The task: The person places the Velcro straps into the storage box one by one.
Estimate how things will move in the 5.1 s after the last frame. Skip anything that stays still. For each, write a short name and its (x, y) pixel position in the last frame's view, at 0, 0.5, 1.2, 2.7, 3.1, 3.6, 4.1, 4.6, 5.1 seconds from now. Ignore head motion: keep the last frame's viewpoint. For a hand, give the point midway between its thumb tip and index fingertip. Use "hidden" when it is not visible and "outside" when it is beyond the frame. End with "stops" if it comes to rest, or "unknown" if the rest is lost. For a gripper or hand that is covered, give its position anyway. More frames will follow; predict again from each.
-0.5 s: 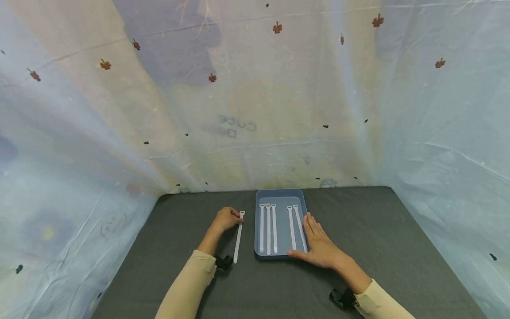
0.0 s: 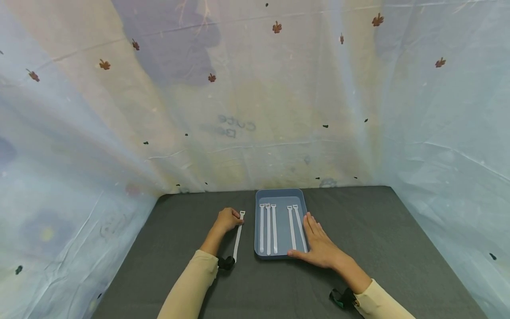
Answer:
white Velcro strap: (238, 237) (238, 235) (237, 234) (252, 210) (263, 208) (281, 218) (285, 219) (285, 221) (284, 226)
left hand: (237, 222) (238, 223) (237, 220) (250, 200) (261, 198) (278, 208) (281, 207) (280, 207) (278, 213)

